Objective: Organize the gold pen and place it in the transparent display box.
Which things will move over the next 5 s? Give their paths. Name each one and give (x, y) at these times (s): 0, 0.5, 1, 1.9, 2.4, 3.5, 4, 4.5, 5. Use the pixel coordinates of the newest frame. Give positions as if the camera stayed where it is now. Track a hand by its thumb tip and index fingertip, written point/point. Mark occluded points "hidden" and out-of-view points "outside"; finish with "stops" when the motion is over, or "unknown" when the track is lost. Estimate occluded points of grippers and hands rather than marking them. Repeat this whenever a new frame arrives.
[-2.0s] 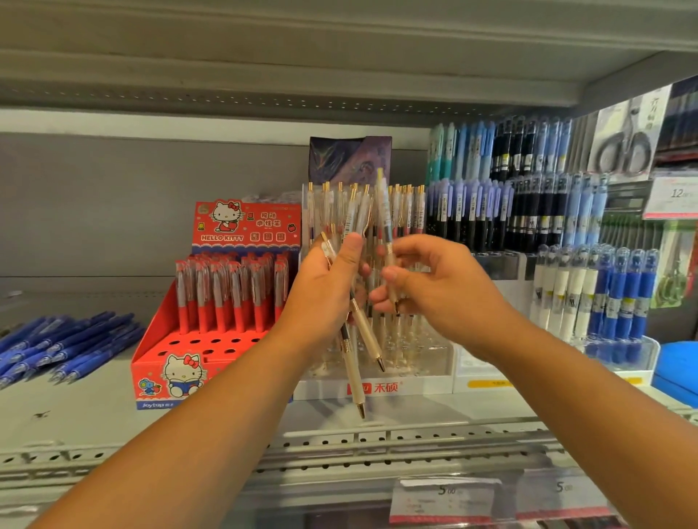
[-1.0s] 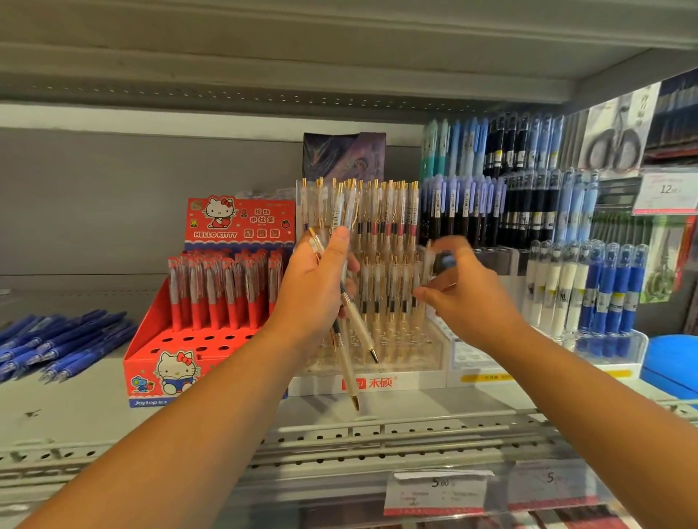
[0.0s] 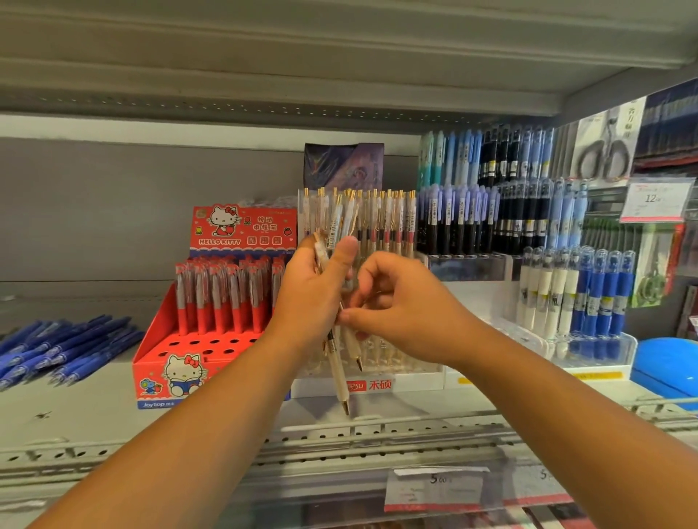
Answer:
small bunch of clear gold-trimmed pens: (333, 290) (284, 273) (271, 282) (277, 283) (286, 293) (275, 286) (270, 283) stops
clear gold-trimmed pen: (340, 305) (354, 289) (323, 280) (309, 310) hidden hidden hidden hidden hidden
clear gold-trimmed pen: hidden hidden hidden (280, 248) (299, 249) (323, 304) (320, 310) hidden hidden
clear gold-trimmed pen: hidden hidden hidden hidden hidden hidden hidden (289, 328) (353, 274)
left hand: (351, 231)/(349, 256) (280, 210)/(296, 231) (266, 222)/(280, 240) (266, 223)/(285, 240) (292, 237)/(305, 249) (277, 232)/(289, 243) (269, 229)/(283, 239) (265, 231)/(284, 236) (283, 249)/(280, 244)
right hand: (342, 315)/(360, 296) (356, 302)/(352, 215) (324, 285)/(326, 224) (306, 296)/(303, 257) (298, 228)/(310, 206) (322, 295)/(320, 252) (307, 297)/(319, 269) (282, 341)/(272, 274) (343, 288)/(357, 206)

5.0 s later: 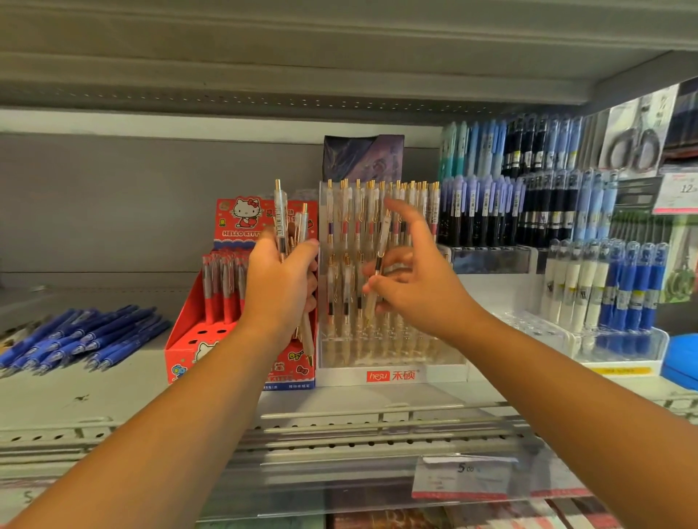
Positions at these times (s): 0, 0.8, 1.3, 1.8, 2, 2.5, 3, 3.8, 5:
small bunch of clear gold-trimmed pens: (294, 270) (298, 270) (299, 269) (314, 269) (320, 271) (317, 274) (313, 271) (323, 272) (325, 270)
clear gold-trimmed pen: (378, 265) (362, 296) (361, 304) hidden hidden hidden hidden hidden hidden
clear gold-trimmed pen: hidden hidden hidden (325, 270) (333, 276) (391, 246) (382, 287) hidden hidden
clear gold-trimmed pen: hidden hidden hidden hidden hidden hidden hidden (337, 289) (405, 272)
left hand: (310, 239)/(307, 234) (319, 241)/(313, 233) (310, 244)/(316, 241) (332, 237)/(339, 232) (342, 241)/(352, 233) (324, 244)/(332, 241) (326, 236)/(332, 234) (342, 243)/(352, 250) (333, 260)/(347, 258)
right hand: (368, 279)/(383, 196) (366, 291)/(355, 245) (364, 297)/(356, 250) (337, 229)/(341, 214) (341, 231)/(347, 224) (401, 205)/(421, 190) (374, 253)/(391, 230) (338, 268)/(353, 240) (409, 241)/(420, 217)

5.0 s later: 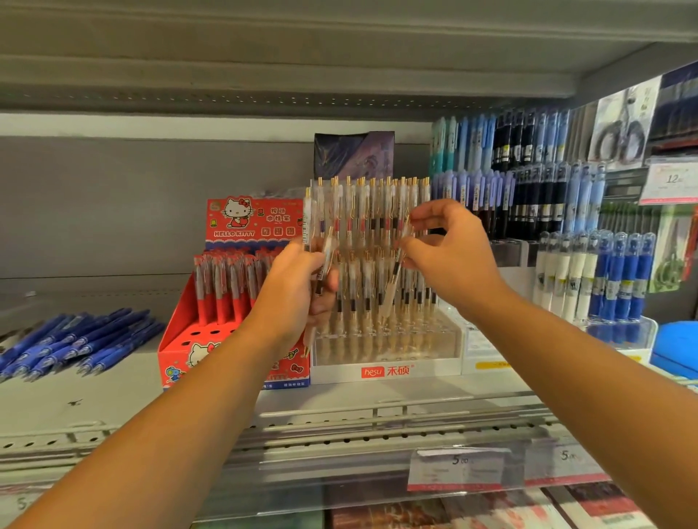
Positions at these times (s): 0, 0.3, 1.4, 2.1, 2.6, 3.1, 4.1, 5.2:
clear gold-trimmed pen: (397, 268) (383, 297) hidden hidden hidden hidden hidden hidden
clear gold-trimmed pen: hidden (336, 286) (372, 270) (399, 279) (395, 296) hidden hidden hidden
clear gold-trimmed pen: hidden (322, 259) (325, 259) (352, 274) (361, 279) (363, 283) (410, 299) hidden
left hand: (324, 257)/(338, 255) (339, 256)/(354, 253) (347, 259)/(355, 247) (353, 265)/(369, 261) (367, 286)/(364, 264) (372, 289)/(367, 270) (384, 306)/(369, 237) (229, 364)/(233, 317)
right hand: (400, 237)/(410, 213) (378, 270)/(382, 248) (388, 229)/(394, 220) (397, 243)/(399, 227) (386, 264)/(392, 251) (389, 252)/(395, 234) (405, 268)/(407, 244) (284, 355)/(271, 329)

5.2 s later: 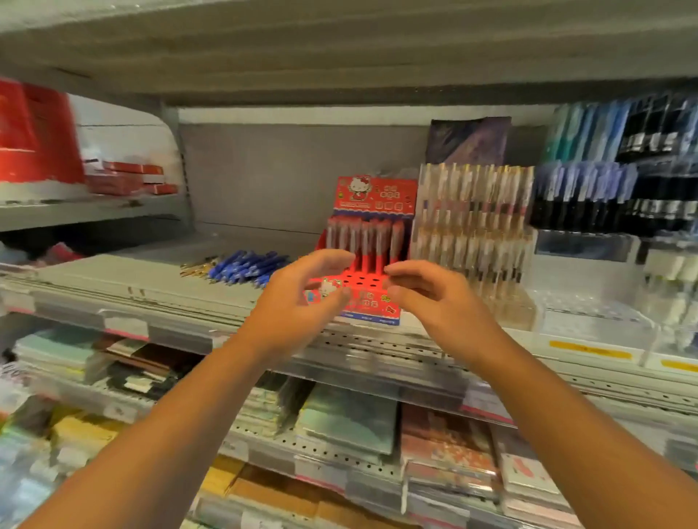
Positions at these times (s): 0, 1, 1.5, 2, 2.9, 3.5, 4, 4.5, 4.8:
clear gold-trimmed pen: hidden hidden hidden hidden (208, 267) (209, 269) (209, 265) (208, 245) (211, 234)
blue retractable pen: hidden hidden (205, 269) (205, 269) (205, 269) (210, 275) (220, 282) (203, 279) (203, 279)
left hand: (352, 286)/(357, 258) (117, 242)/(132, 228) (191, 228)/(190, 232) (216, 249)/(202, 258) (214, 258)/(199, 255) (218, 262)/(205, 259) (212, 264)/(196, 263) (205, 260)/(197, 259) (207, 264)/(207, 262)
right hand: (386, 288)/(380, 270) (171, 238)/(175, 230) (202, 246)/(209, 249) (226, 255)/(219, 258) (231, 260)/(232, 263) (218, 267)/(232, 265) (217, 276)/(226, 276) (229, 251)/(225, 254) (231, 241)/(231, 247)

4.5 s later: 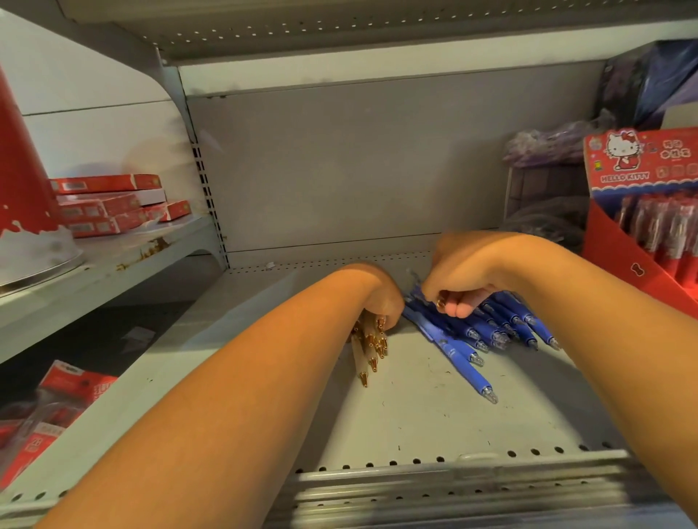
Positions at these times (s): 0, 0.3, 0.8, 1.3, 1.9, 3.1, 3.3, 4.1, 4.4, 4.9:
large bunch of clear gold-trimmed pens: (369, 329) (362, 325) (335, 291) (437, 193) outside outside outside outside outside outside
clear gold-trimmed pen: (432, 294) (428, 274) (419, 230) (645, 191) hidden outside outside hidden hidden hidden
left hand: (377, 319)/(378, 323) (376, 323)/(377, 321) (349, 294)/(347, 282) (472, 196)/(454, 146) unknown
right hand: (435, 295)/(437, 302) (433, 275)/(436, 286) (419, 251)/(419, 271) (581, 202)/(562, 210) unknown

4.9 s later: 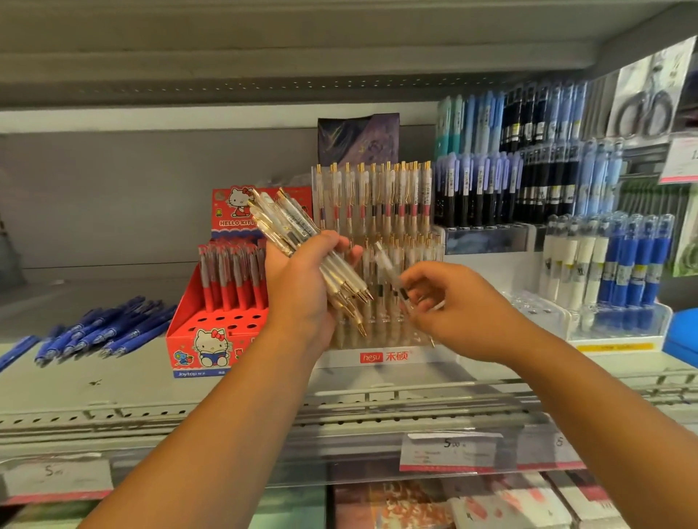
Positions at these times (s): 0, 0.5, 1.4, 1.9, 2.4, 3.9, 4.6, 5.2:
large bunch of clear gold-trimmed pens: (312, 257) (338, 258) (290, 267) (284, 274) (298, 287) (278, 277) (292, 279) (282, 278)
clear gold-trimmed pen: (404, 292) (456, 241) (440, 289) (436, 289) hidden hidden hidden hidden
clear gold-trimmed pen: hidden hidden hidden hidden (316, 275) (324, 295) hidden hidden
clear gold-trimmed pen: hidden hidden hidden hidden hidden hidden (338, 304) (352, 265)
left hand: (339, 238)/(331, 218) (367, 250)/(352, 225) (320, 254)/(309, 234) (313, 262)/(307, 242) (325, 273)/(322, 235) (303, 258)/(293, 234) (320, 268)/(314, 233) (306, 263)/(303, 241)
right hand: (408, 311)/(392, 292) (438, 246)/(459, 216) (434, 268)/(435, 237) (437, 243)/(456, 212) (305, 251)/(311, 235) (327, 269)/(324, 246) (342, 242)/(339, 236) (350, 212)/(362, 206)

